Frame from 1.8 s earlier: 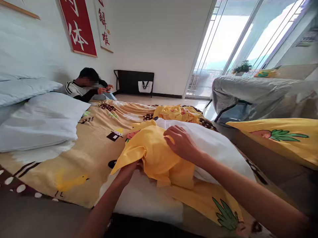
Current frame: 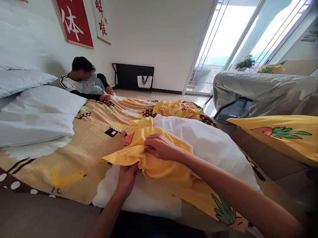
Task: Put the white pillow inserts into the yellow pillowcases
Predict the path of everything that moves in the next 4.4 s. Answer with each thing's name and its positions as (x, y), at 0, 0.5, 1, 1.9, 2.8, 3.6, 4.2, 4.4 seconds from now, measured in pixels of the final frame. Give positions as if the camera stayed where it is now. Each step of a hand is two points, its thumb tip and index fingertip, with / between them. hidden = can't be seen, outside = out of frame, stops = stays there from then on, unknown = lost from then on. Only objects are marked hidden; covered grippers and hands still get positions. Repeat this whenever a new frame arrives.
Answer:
yellow pillowcase with carrot print: (154, 159) (156, 156) (154, 159) (156, 155) (161, 164) (160, 166) (159, 167) (158, 168)
left hand: (140, 159)/(137, 156) (149, 178)/(141, 187) (137, 150)/(137, 142) (118, 141)/(122, 131) (139, 161)/(134, 151) (148, 163)/(139, 153) (133, 175)/(129, 168) unknown
right hand: (145, 149)/(149, 152) (149, 133)/(150, 135) (139, 150)/(140, 151) (182, 159)/(183, 164) (159, 153)/(160, 157) (150, 150)/(154, 152) (152, 144)/(154, 147) (147, 144)/(151, 147)

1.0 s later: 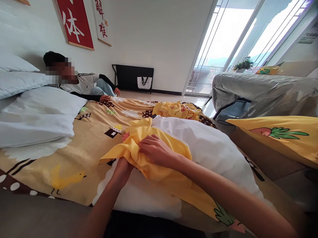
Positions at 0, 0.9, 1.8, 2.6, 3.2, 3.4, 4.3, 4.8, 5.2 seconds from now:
yellow pillowcase with carrot print: (154, 159) (156, 155) (161, 164) (160, 166) (159, 167) (158, 168) (146, 167) (156, 150) (157, 154)
left hand: (137, 150)/(137, 142) (118, 141)/(122, 131) (139, 161)/(134, 151) (148, 163)/(139, 153) (133, 175)/(129, 169) unknown
right hand: (139, 150)/(140, 151) (182, 159)/(183, 164) (159, 153)/(160, 156) (150, 150)/(154, 152) (152, 144)/(154, 147) (148, 144)/(151, 147) (152, 155)/(160, 158) (168, 114)/(171, 118) (172, 130)/(169, 130)

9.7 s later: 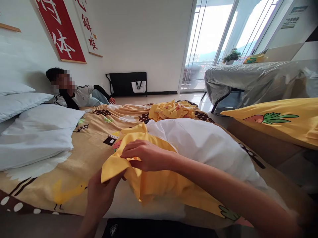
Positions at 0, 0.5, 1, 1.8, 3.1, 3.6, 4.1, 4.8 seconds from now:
yellow pillowcase with carrot print: (152, 172) (152, 172) (152, 173) (145, 162) (134, 153) (144, 140) (160, 151) (141, 167)
white pillow insert: (204, 147) (204, 147) (204, 147) (204, 147) (199, 132) (215, 137) (228, 151) (234, 154)
right hand: (126, 163)/(122, 165) (127, 157)/(128, 160) (120, 156)/(123, 157) (129, 190)/(132, 195) (115, 116)/(119, 122) (124, 95)/(125, 100) (129, 93)/(133, 95) (122, 120)/(115, 116)

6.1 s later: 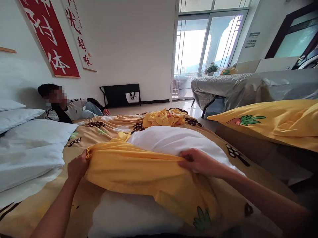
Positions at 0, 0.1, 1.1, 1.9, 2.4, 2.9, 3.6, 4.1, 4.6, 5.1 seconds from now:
yellow pillowcase with carrot print: (149, 175) (148, 174) (135, 180) (131, 178) (130, 170) (129, 180) (126, 184) (132, 177) (125, 183) (118, 184)
white pillow insert: (184, 144) (184, 144) (184, 144) (184, 152) hidden hidden (180, 152) (180, 152) (177, 157) (173, 158)
left hand: (89, 154)/(88, 153) (90, 157)/(89, 157) (87, 156)/(83, 148) (154, 150)/(149, 156) (154, 138)/(151, 142) (144, 146)/(141, 150) (133, 149)/(133, 158) (141, 131)/(133, 141) (131, 148)/(132, 148) (95, 203)/(97, 215)
right hand: (179, 165)/(183, 169) (177, 157)/(183, 161) (155, 171)/(161, 168) (150, 172)/(144, 165) unknown

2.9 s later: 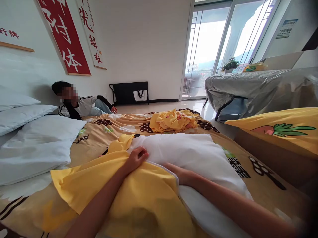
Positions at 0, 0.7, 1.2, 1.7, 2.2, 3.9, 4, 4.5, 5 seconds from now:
yellow pillowcase with carrot print: (132, 190) (127, 197) (134, 191) (127, 194) (120, 192) (117, 199) (118, 207) (106, 190) (107, 184)
white pillow insert: hidden (201, 178) (201, 178) (191, 176) (185, 171) (195, 181) (193, 187) (195, 186) (193, 181)
left hand: (150, 152)/(147, 156) (138, 154)/(137, 165) (147, 136)/(138, 146) (136, 153)/(137, 154) (94, 215)/(96, 226) (98, 211)/(103, 216) (112, 168)/(115, 166) (132, 145)/(130, 143) (138, 137)/(138, 138)

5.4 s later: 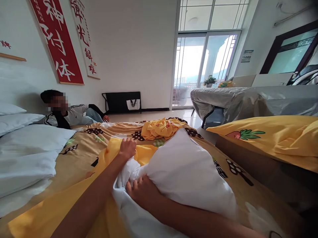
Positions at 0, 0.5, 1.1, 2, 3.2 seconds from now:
yellow pillowcase with carrot print: (97, 195) (98, 192) (111, 181) (120, 156) (142, 157)
white pillow insert: (174, 182) (176, 188) (179, 171) (184, 163) (209, 157)
left hand: (134, 149)/(135, 146) (139, 151)/(137, 149) (145, 127)/(146, 126) (153, 156)/(155, 156) (123, 145)/(120, 138)
right hand: (134, 187)/(133, 189) (132, 194)/(132, 196) (158, 133)/(156, 133) (149, 169)/(145, 163) (148, 122)/(157, 126)

